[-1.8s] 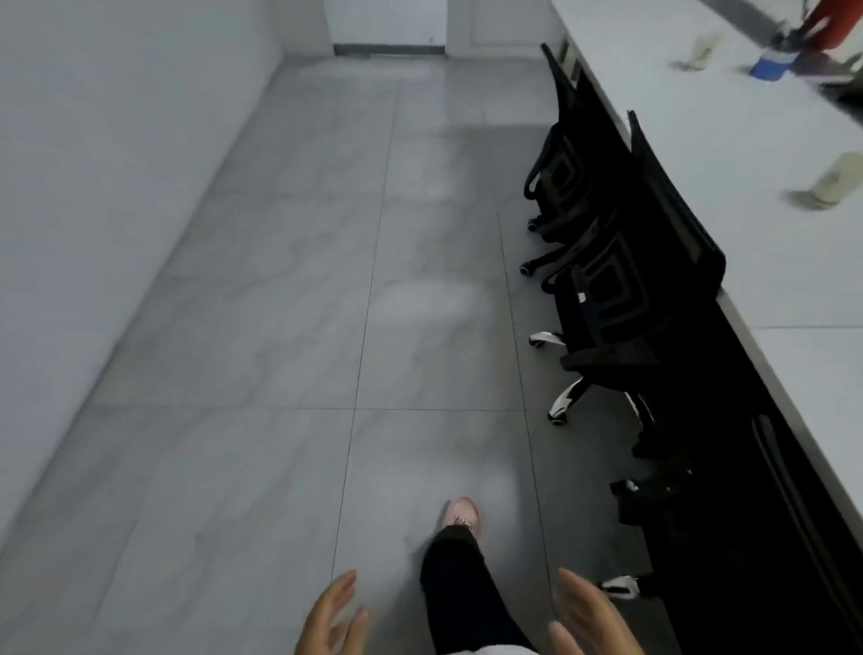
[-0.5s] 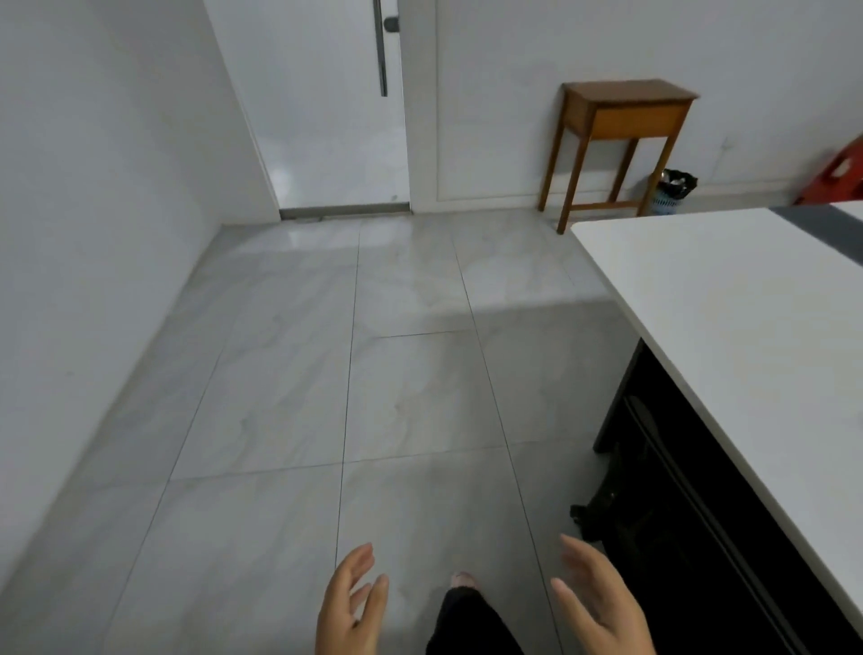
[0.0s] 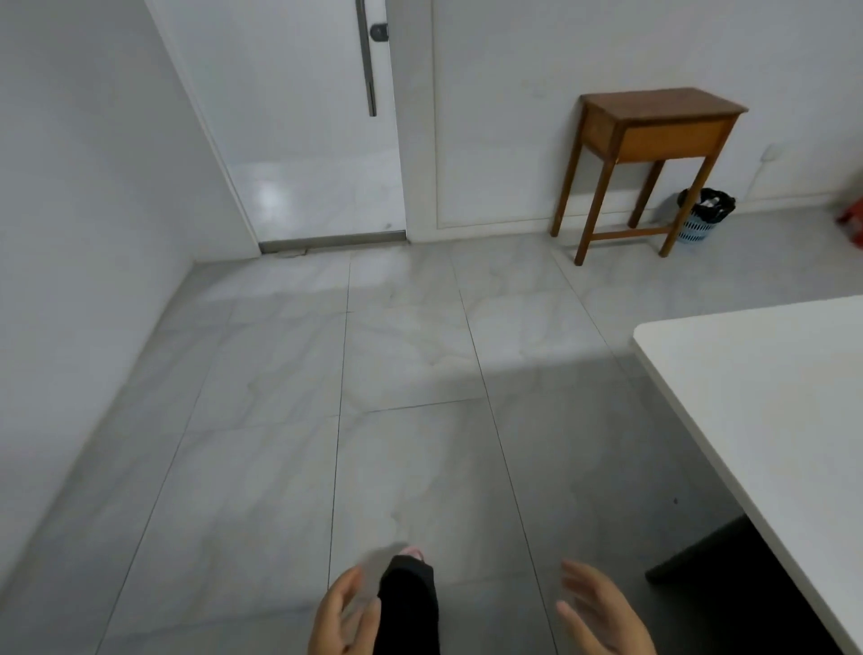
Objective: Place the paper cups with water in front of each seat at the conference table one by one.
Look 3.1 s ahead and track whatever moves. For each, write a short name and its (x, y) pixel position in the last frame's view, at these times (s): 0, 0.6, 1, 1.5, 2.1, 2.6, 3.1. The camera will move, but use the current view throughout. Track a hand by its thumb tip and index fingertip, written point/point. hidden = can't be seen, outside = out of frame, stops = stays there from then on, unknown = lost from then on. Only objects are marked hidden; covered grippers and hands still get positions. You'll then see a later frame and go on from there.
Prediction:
left hand: (386, 598)/(383, 571) (459, 304)/(460, 267) (529, 212)/(534, 193) (637, 177)/(647, 160) (842, 176)/(852, 172) outside outside
right hand: (548, 612)/(556, 570) (533, 316)/(538, 277) (594, 199)/(610, 192) (689, 173)/(710, 168) outside outside outside

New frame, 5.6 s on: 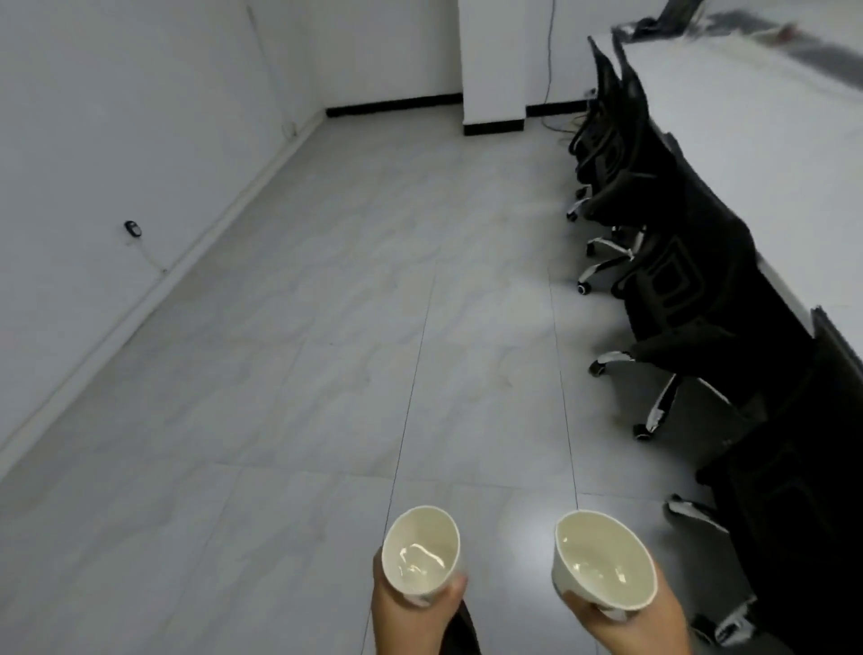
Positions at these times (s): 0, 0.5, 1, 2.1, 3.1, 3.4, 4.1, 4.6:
white paper cup: hidden hidden (686, 199) outside outside stops
white paper cup: hidden hidden (814, 243) outside outside outside outside outside

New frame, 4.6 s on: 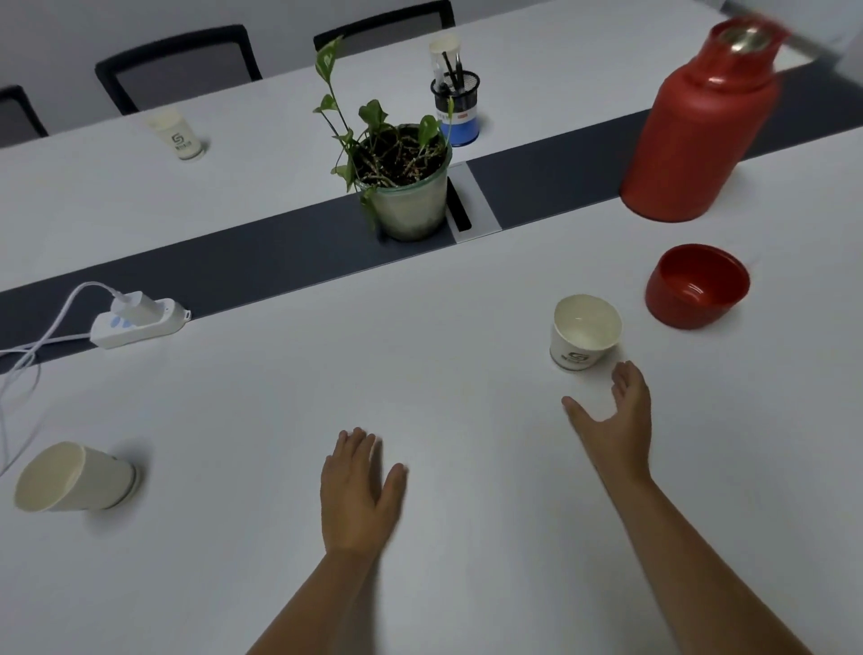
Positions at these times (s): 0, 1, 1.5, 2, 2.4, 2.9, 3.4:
left hand: (400, 465)/(372, 437) outside unknown

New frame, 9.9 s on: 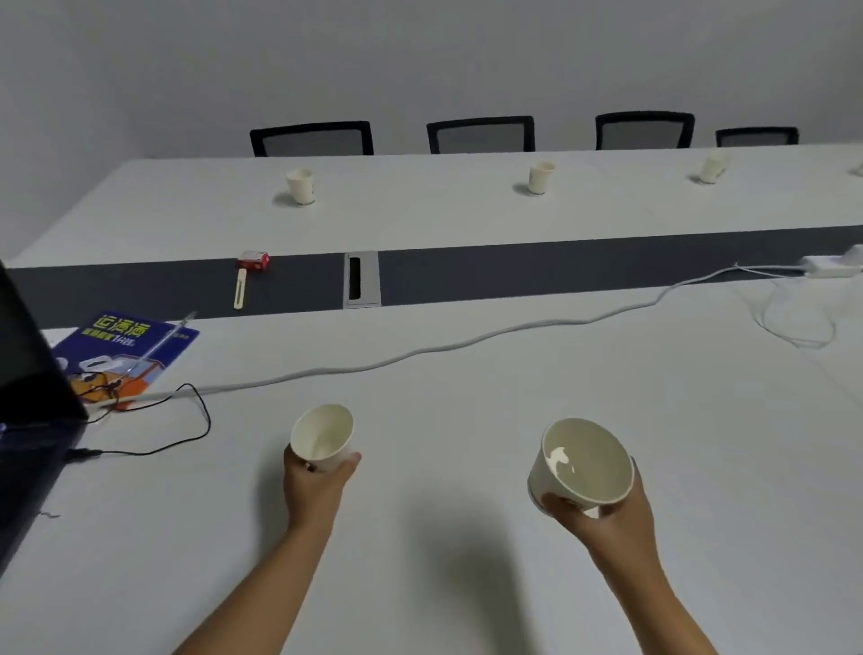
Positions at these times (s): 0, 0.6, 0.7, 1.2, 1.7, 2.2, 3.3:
white paper cup: (324, 436) (291, 421) (291, 424) (291, 424) (291, 424) (291, 424) hidden
white paper cup: (581, 467) (555, 367) (566, 362) (657, 358) (681, 365) (680, 364) (801, 541)
left hand: (358, 457)/(316, 438) (336, 448)/(291, 444) (363, 467)/(324, 464) (492, 432)/(470, 448) (495, 436)/(464, 449) (495, 436)/(468, 451) outside
right hand: (553, 517)/(581, 446) (526, 427)/(550, 384) (538, 417)/(560, 375) (627, 386)/(656, 365) (647, 385)/(682, 374) (641, 389)/(677, 381) outside

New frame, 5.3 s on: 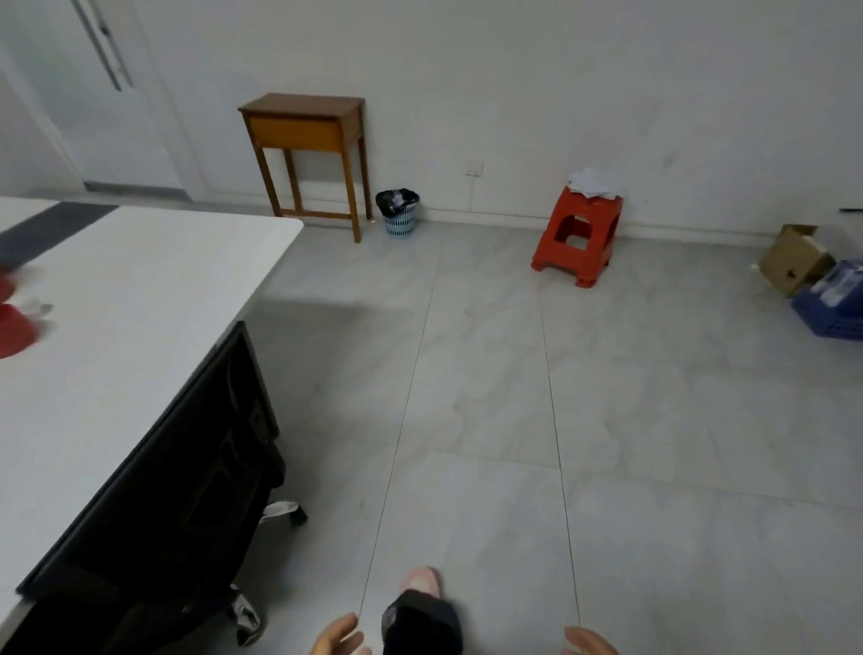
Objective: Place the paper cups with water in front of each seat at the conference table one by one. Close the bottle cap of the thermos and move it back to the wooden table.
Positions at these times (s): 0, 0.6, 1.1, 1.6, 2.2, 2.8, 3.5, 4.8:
white thermos stopper: (34, 311) (34, 311) (34, 311) (34, 311) (34, 311) (34, 311) (34, 311) outside

